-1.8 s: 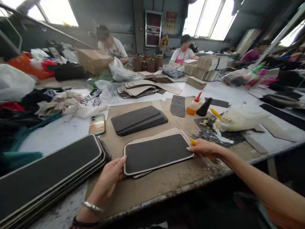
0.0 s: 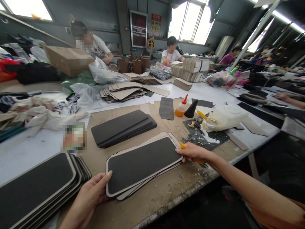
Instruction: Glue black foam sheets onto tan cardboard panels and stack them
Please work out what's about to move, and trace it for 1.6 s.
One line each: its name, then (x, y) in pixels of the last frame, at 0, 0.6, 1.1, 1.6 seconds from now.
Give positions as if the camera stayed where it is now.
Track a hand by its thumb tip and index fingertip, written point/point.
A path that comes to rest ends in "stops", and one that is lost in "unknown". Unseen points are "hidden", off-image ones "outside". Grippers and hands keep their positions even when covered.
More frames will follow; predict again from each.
tan panel faced with black foam: (144, 164) (136, 135) (113, 122) outside
yellow-handled glue brush: (191, 153) (181, 124) (160, 113) (90, 156)
left hand: (114, 173)/(113, 178) (103, 145)/(103, 151) (52, 145)/(59, 150) unknown
right hand: (174, 151)/(182, 156) (165, 125)/(171, 127) (143, 110)/(150, 114) (56, 156)/(71, 157)

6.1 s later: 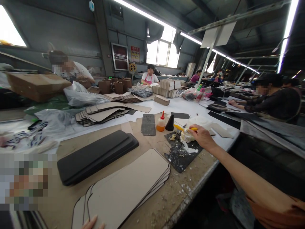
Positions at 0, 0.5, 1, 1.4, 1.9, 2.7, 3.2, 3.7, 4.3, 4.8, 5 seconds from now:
yellow-handled glue brush: (190, 130) (174, 145) (149, 169) (126, 180) (147, 164) (162, 150) (129, 204) (127, 202) (154, 188) (170, 161) (158, 171)

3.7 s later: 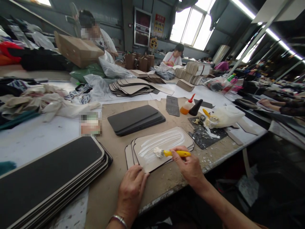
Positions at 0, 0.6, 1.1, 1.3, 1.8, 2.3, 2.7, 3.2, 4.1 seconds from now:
yellow-handled glue brush: (172, 153) (189, 151) (203, 136) (194, 140) (160, 157) (153, 140) (198, 133) (201, 136) (187, 143)
left hand: (145, 175)/(146, 173) (146, 176)/(146, 172) (142, 178)/(145, 170) (142, 176)/(146, 169) (144, 173)/(147, 169) (143, 165)/(140, 159) (144, 162)/(139, 156) (146, 152)/(137, 153) (144, 163)/(136, 171)
right hand: (174, 151)/(172, 152) (190, 149)/(189, 149) (203, 135)/(202, 135) (194, 139)/(192, 139) (162, 154)/(160, 155) (154, 135)/(154, 138) (198, 130)/(197, 132) (202, 133)/(200, 134) (189, 139)/(186, 140)

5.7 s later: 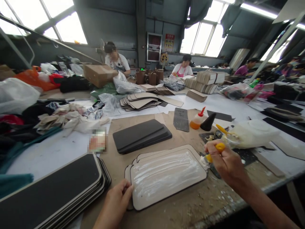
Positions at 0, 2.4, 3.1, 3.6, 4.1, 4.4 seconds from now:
yellow-handled glue brush: (213, 153) (162, 180) (239, 207) (227, 186) (200, 158) (201, 157)
black foam sheet: (138, 133) (132, 172) (161, 204) (171, 192) (168, 172) (169, 171)
right hand: (207, 146)/(205, 150) (160, 166)/(158, 172) (210, 187)/(208, 193) (204, 176)/(209, 182) (191, 156)/(193, 158) (191, 157)/(192, 158)

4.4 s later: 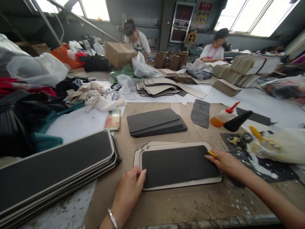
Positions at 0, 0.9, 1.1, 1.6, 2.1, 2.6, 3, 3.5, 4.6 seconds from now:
yellow-handled glue brush: (218, 159) (219, 162) (221, 160) (231, 169) (227, 174) (228, 175) (231, 179) (246, 180) (112, 143)
tan cardboard panel: (179, 165) (179, 165) (179, 165) (176, 172) (173, 177) (175, 173) (175, 174) (178, 174) (6, 177)
black foam sheet: (179, 165) (176, 169) (178, 168) (174, 170) (171, 175) (174, 171) (174, 171) (175, 170) (28, 169)
left hand: (144, 171)/(140, 181) (146, 171)/(139, 181) (144, 171)/(140, 173) (144, 170)/(136, 175) (142, 173)/(134, 179) (139, 170)/(134, 177) (141, 168)/(135, 176) (141, 171)/(137, 170) outside
right hand: (206, 156)/(206, 157) (206, 158)/(209, 160) (207, 158)/(213, 161) (209, 160)/(218, 168) (206, 165)/(216, 170) (204, 164)/(215, 169) (206, 169)/(218, 174) (219, 165)/(230, 171) (91, 139)/(99, 139)

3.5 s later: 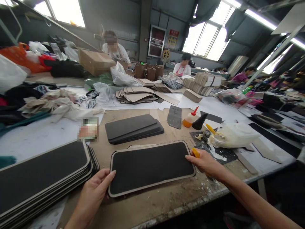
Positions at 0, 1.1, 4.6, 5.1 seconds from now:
yellow-handled glue brush: (203, 163) (88, 149) (221, 131) (220, 132)
tan cardboard panel: (152, 167) outside hidden hidden
black foam sheet: (152, 167) outside hidden hidden
left hand: (120, 172)/(117, 175) outside unknown
right hand: (186, 156)/(194, 159) (63, 148)/(74, 147) (216, 133)/(215, 133) (223, 135)/(222, 135)

